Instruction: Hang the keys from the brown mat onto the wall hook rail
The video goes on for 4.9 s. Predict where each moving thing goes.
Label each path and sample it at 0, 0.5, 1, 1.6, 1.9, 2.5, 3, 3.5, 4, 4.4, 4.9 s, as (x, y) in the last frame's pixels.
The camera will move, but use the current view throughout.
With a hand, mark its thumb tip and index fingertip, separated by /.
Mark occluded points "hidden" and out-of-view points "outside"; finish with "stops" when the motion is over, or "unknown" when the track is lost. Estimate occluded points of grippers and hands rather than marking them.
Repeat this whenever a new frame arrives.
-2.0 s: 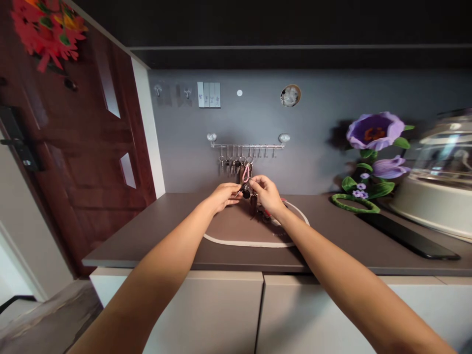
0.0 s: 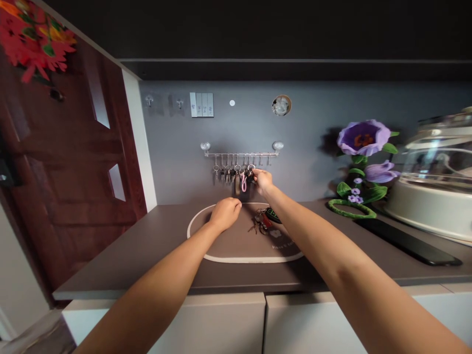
keys with small white tag: hidden hidden hidden hidden hidden (280, 208) (284, 213) (286, 211) (281, 204) (281, 196) (277, 184)
left hand: (240, 205)/(241, 209) (241, 208)/(242, 212) (243, 210)/(244, 214) (245, 212)/(247, 214) (246, 212)/(247, 215) (246, 213)/(248, 217) (246, 214)/(247, 217) (246, 214)/(246, 218) (246, 214)/(247, 218) (250, 214)/(252, 217) (262, 203)/(261, 198)
right hand: (252, 170)/(252, 170) (251, 173)/(252, 173) (252, 174)/(252, 172) (252, 177)/(253, 173) (255, 178)/(255, 174) (285, 206)/(284, 204) (287, 219)/(283, 219) (286, 213)/(287, 214) (288, 206)/(285, 206) (287, 198)/(286, 196) (281, 184)/(280, 184)

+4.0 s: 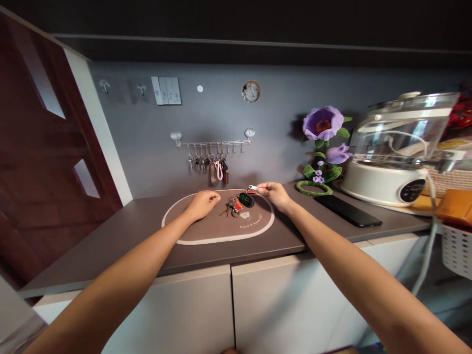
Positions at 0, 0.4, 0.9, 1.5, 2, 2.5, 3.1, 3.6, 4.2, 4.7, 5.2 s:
keys with small white tag: (251, 188) (250, 180) (245, 170) (235, 163) (232, 167) (229, 169) (217, 185) (221, 186) (228, 178) (230, 166) (232, 169)
left hand: (219, 199)/(221, 202) (222, 199)/(225, 201) (232, 188)/(233, 184) (241, 182)/(238, 179) (229, 175)/(227, 175) (224, 173)/(223, 173) (213, 168)/(213, 168) (222, 172)/(221, 173) (219, 171)/(221, 172) (219, 182)/(221, 183) (218, 182)/(220, 183)
right hand: (256, 189)/(256, 189) (255, 181)/(255, 180) (248, 169)/(249, 169) (239, 160)/(240, 159) (239, 163)/(238, 161) (242, 165)/(243, 163) (225, 187)/(225, 187) (225, 178)/(224, 178) (232, 166)/(231, 170) (232, 151)/(231, 154) (232, 156)/(232, 159)

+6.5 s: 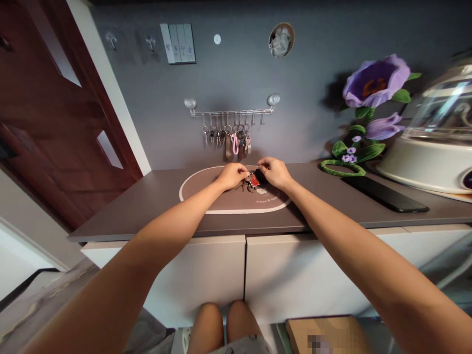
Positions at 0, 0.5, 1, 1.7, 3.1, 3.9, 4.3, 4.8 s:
car key bunch with red charm: (254, 181) (254, 180) (254, 176) (255, 160) (247, 163) (245, 166) (247, 166) (252, 153)
left hand: (249, 174)/(249, 176) (251, 172)/(251, 175) (248, 169)/(249, 171) (251, 159)/(252, 158) (241, 146)/(243, 149) (246, 148)/(245, 149) (249, 148)/(247, 149) (242, 147)/(242, 149)
right hand: (261, 167)/(257, 166) (259, 171)/(258, 167) (264, 166)/(261, 162) (266, 149)/(267, 145) (256, 161)/(255, 153) (253, 156)/(250, 153) (254, 155)/(251, 154) (260, 138)/(258, 143)

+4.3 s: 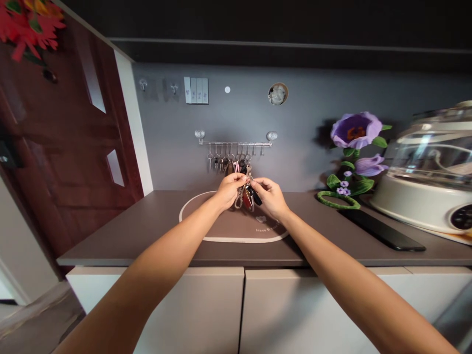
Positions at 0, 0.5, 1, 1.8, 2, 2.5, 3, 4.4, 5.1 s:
car key bunch with red charm: (248, 195) (252, 183) (253, 176) (255, 169) stops
key with slim red tag: (266, 196) (266, 196) (266, 196) (266, 196) (266, 196) (266, 196) (264, 197) (248, 196) (250, 196)
left hand: (249, 177)/(248, 178) (243, 175)/(243, 177) (241, 179)/(241, 179) (240, 181)/(240, 180) (239, 182)/(240, 181) (242, 187)/(244, 188) (245, 194)/(247, 196) (248, 196)/(246, 197) (243, 187)/(244, 189)
right hand: (254, 184)/(250, 183) (259, 168)/(257, 172) unknown

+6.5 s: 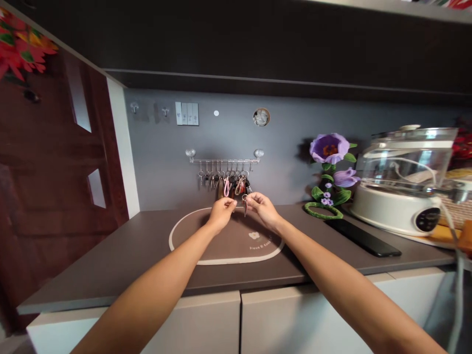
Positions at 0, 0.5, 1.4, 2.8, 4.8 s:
key with slim red tag: (245, 205) (256, 183) (256, 183) (249, 182) hidden
left hand: (237, 202)/(237, 205) (237, 207)/(237, 213) (234, 209)/(235, 211) (206, 201)/(194, 183) unknown
right hand: (248, 199)/(249, 200) (254, 177)/(256, 180) (255, 178)/(255, 178) (252, 194)/(253, 188) unknown

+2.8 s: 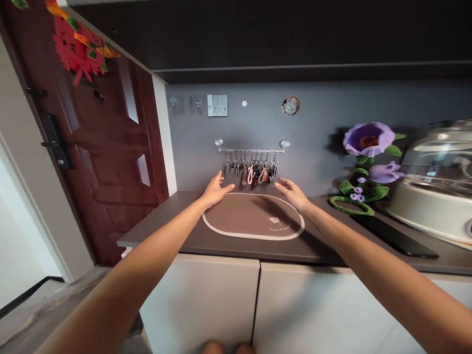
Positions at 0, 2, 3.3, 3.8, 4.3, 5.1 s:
black-headed key bunch with brown tag: (256, 174) hidden (244, 211) hidden hidden hidden
car key bunch with red charm: (265, 174) hidden (276, 205) stops
key with slim red tag: (274, 172) hidden hidden hidden hidden (279, 206)
key with pink loop strap: (251, 175) hidden (231, 207) stops
bunch of metal keys: (238, 169) hidden (221, 205) stops

